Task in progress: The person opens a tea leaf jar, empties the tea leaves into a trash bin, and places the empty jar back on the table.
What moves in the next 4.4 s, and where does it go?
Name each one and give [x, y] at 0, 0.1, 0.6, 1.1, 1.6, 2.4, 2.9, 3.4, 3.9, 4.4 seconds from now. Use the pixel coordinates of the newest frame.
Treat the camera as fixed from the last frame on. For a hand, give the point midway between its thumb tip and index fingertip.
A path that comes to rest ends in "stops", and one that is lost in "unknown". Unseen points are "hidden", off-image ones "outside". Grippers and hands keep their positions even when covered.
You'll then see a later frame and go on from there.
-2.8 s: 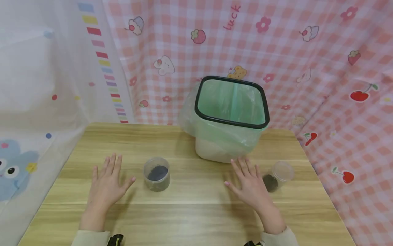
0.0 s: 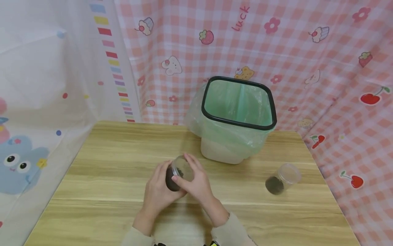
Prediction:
wide clear plastic tea jar: [176, 176] [177, 177] [178, 180] [178, 188] [176, 176] [178, 188] [179, 189] [179, 179] [179, 187] [178, 212]
round clear plastic jar lid: [182, 169] [184, 169] [186, 173] [186, 179] [181, 169] [187, 177] [187, 179] [186, 173] [190, 179] [189, 194]
left hand: [180, 173] [181, 173] [183, 176] [184, 180] [180, 172] [183, 180] [183, 180] [182, 175] [184, 181] [182, 193]
right hand: [178, 162] [179, 163] [179, 168] [177, 176] [189, 163] [187, 172] [197, 167] [190, 166] [190, 173] [191, 186]

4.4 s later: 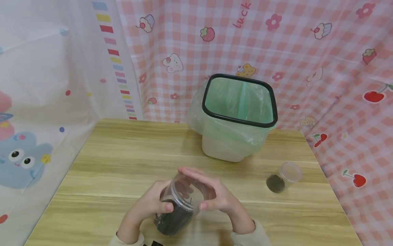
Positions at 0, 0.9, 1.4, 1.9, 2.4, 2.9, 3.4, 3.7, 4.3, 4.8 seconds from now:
wide clear plastic tea jar: [177, 208] [181, 178] [179, 198] [180, 208] [177, 177] [180, 181] [179, 199] [178, 194] [179, 184] [175, 187]
round clear plastic jar lid: [189, 191] [189, 171] [190, 188] [190, 193] [185, 170] [188, 174] [189, 192] [187, 186] [189, 177] [196, 181]
left hand: [182, 189] [184, 174] [185, 187] [184, 193] [180, 174] [183, 178] [182, 192] [181, 188] [182, 180] [179, 184]
right hand: [190, 183] [191, 166] [192, 182] [195, 182] [195, 165] [188, 169] [191, 185] [197, 177] [187, 172] [191, 178]

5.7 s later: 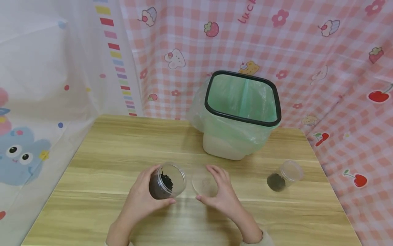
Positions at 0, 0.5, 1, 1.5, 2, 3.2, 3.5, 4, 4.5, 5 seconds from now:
wide clear plastic tea jar: [166, 182] [167, 184] [165, 184] [165, 184] [165, 185] [168, 184] [169, 183] [172, 170] [175, 163] [187, 138]
round clear plastic jar lid: [205, 182] [204, 189] [201, 195] [202, 196] stops
left hand: [168, 180] [169, 182] [168, 181] [168, 182] [167, 183] [170, 180] [172, 179] [175, 169] [177, 161] [187, 138]
right hand: [200, 178] [200, 185] [199, 190] [198, 192] [199, 192] [229, 172] [248, 158] [282, 118] [271, 117] [273, 117]

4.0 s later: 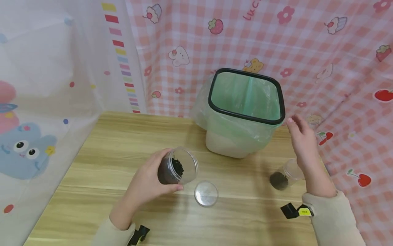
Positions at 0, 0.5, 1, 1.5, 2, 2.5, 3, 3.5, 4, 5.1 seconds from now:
wide clear plastic tea jar: [176, 167] [179, 160] [191, 136] [199, 111] [206, 99] [208, 86] [208, 83] [213, 75] [217, 76] [220, 76]
left hand: [178, 166] [181, 158] [191, 136] [200, 110] [208, 96] [211, 87] [213, 84] [217, 77] [219, 79] [221, 81]
right hand: [286, 116] [275, 115] stops

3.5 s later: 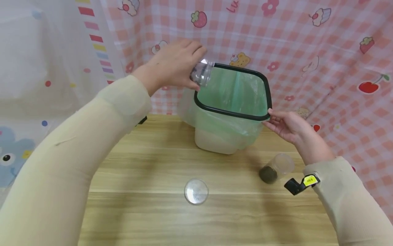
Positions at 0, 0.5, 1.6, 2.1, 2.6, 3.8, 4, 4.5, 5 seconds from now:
wide clear plastic tea jar: [196, 70] [200, 72] [204, 72] [204, 72] [204, 76] [206, 78] stops
left hand: [201, 73] [204, 75] [206, 77] [205, 78] [206, 81] [207, 84] stops

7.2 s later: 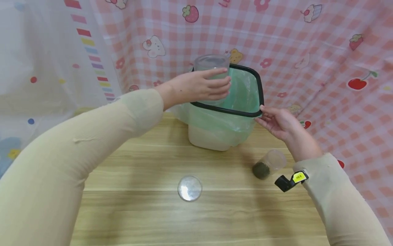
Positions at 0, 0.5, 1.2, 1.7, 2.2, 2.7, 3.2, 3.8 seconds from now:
wide clear plastic tea jar: [211, 76] [210, 72] [197, 75] [187, 74] [168, 80] [159, 102] [155, 127] [160, 148]
left hand: [213, 89] [214, 75] [197, 76] [186, 76] [170, 82] [160, 103] [157, 128] [160, 147]

